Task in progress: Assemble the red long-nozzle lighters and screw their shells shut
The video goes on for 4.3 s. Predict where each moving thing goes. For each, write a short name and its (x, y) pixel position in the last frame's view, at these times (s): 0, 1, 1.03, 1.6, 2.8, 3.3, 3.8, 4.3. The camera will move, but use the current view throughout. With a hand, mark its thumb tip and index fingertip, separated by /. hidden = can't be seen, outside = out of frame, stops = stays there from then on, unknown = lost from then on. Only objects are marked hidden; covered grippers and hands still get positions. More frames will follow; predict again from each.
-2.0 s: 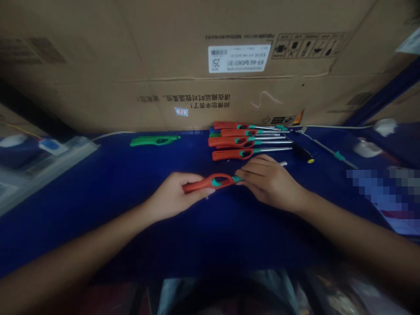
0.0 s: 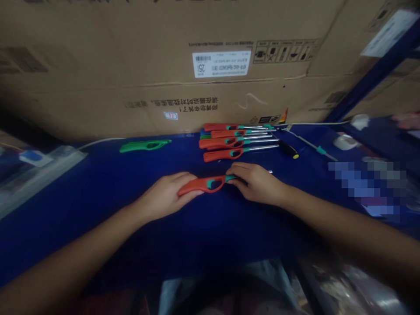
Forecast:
red long-nozzle lighter: (215, 183) (224, 185) (225, 185) (231, 188) (237, 190) stops
black and yellow screwdriver: (287, 149) (284, 142) (285, 142) (277, 132) (252, 150) (246, 156) stops
left hand: (201, 192)/(199, 187) (196, 192)/(203, 183) (197, 193)/(203, 184) (204, 203)/(208, 189) (220, 210)/(221, 189) (214, 201)/(213, 193) (212, 197)/(213, 197) (213, 197)/(214, 198)
right hand: (228, 181)/(225, 180) (283, 154)/(285, 143) (284, 154)/(286, 142) (267, 132)/(266, 136) (263, 132)/(252, 146) (255, 138)/(248, 156) (255, 136)/(246, 156) (251, 138)/(245, 157)

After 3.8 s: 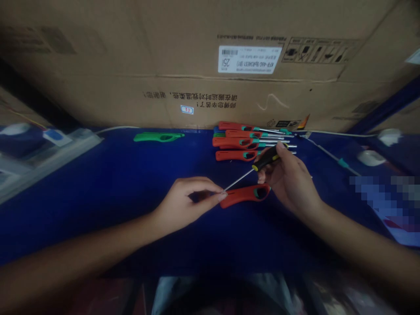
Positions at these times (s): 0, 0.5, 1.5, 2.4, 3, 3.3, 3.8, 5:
black and yellow screwdriver: (265, 159) (263, 161) (265, 162) (268, 165) (261, 165) (266, 168) (260, 173) (265, 171)
left hand: (225, 197)/(225, 198) (225, 198)/(226, 199) (225, 201)/(226, 200) (225, 202)/(226, 203) (229, 211)/(229, 203) (229, 215)/(234, 185) (229, 211)/(238, 191) (237, 211)/(243, 198)
right hand: (279, 138)/(264, 158) (274, 140)/(263, 159) (274, 143)/(267, 161) (279, 147)/(267, 159) (242, 196)/(249, 134) (247, 178)/(270, 144) (241, 186)/(260, 151) (243, 186)/(245, 156)

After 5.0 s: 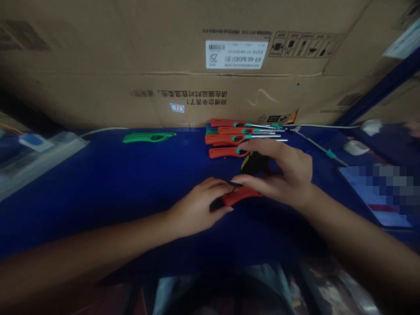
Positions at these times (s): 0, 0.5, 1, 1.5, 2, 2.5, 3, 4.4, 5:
red long-nozzle lighter: (243, 193) (243, 192) (243, 192) (240, 196) (245, 192) (234, 198) (231, 199) (234, 198) (241, 195)
black and yellow screwdriver: (253, 164) (241, 163) (246, 168) (261, 174) (243, 160) (246, 176) (245, 187) (247, 178) (252, 172)
right hand: (235, 181)/(235, 150) (253, 163)/(228, 139) (241, 177)/(230, 150) (244, 171)/(243, 160) (249, 162)/(233, 132) (238, 192)/(232, 165) (238, 195)/(225, 171) (239, 188)/(228, 163) (239, 184)/(234, 163)

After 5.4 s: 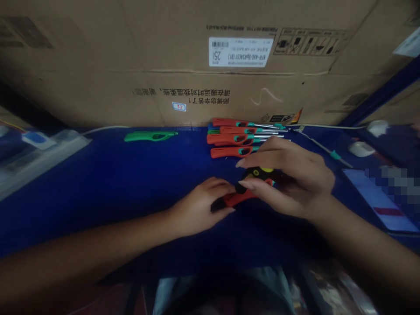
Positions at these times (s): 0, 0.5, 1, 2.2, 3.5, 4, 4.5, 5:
red long-nozzle lighter: (243, 196) (247, 193) (244, 195) (243, 196) (240, 197) (234, 201) (254, 199) (251, 167)
black and yellow screwdriver: (255, 176) hidden (249, 178) (248, 182) (254, 175) (261, 190) (341, 105) (345, 122)
left hand: (234, 209)/(239, 194) (234, 208)/(240, 194) (234, 209)/(239, 195) (234, 208)/(239, 197) (234, 208)/(238, 196) (232, 206)/(240, 196) (227, 217)/(231, 206) (228, 183)/(233, 182)
right hand: (244, 185)/(239, 170) (261, 179)/(232, 158) (250, 183)/(231, 166) (247, 189)/(229, 167) (253, 185)/(232, 160) (237, 198)/(227, 174) (312, 112)/(311, 101) (323, 127)/(317, 127)

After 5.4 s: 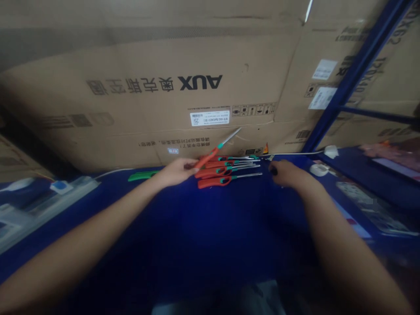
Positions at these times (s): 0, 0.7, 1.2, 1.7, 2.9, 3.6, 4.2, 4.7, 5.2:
red long-nozzle lighter: (213, 154) (222, 159) stops
green lighter shell half: (141, 176) (141, 176) (141, 176) (141, 176) (150, 199) (198, 204) (206, 202) stops
green lighter shell half: hidden hidden hidden hidden hidden (199, 207) (208, 223) (207, 222) (205, 220)
left hand: (200, 170)/(205, 167) (206, 162)/(211, 156) (213, 184)/(216, 166) (214, 184)/(217, 167) (155, 204)/(156, 197) (198, 212)/(202, 199) (197, 208)/(201, 200) (198, 220)/(205, 210) (197, 215)/(204, 211)
right hand: (275, 178)/(269, 171) (260, 171)/(263, 163) (254, 169)/(256, 163) (251, 169)/(248, 160) (218, 198)/(214, 193) (215, 208)/(216, 207) (227, 212)/(233, 214) (222, 213)/(223, 211) (222, 212)/(222, 213)

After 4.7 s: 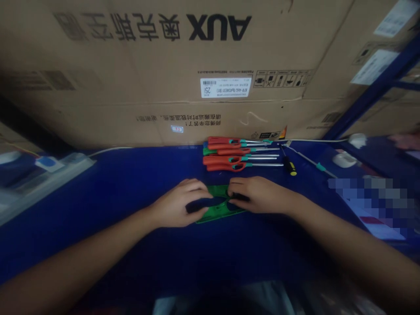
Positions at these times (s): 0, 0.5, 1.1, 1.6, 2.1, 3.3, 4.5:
green lighter shell half: (219, 213) (218, 210) (209, 214) stops
metal lighter nozzle with wires: (312, 162) (312, 162) (306, 159) (301, 156) hidden (237, 184) (228, 198)
left hand: (207, 208)/(215, 199) (206, 204)/(214, 199) (204, 207)/(212, 200) (191, 210)/(202, 205) (186, 208)/(200, 204) (194, 201)/(204, 186) (204, 200)/(205, 198)
right hand: (234, 202)/(234, 200) (234, 201)/(235, 202) (265, 150)/(265, 150) (301, 154)/(307, 150) unknown

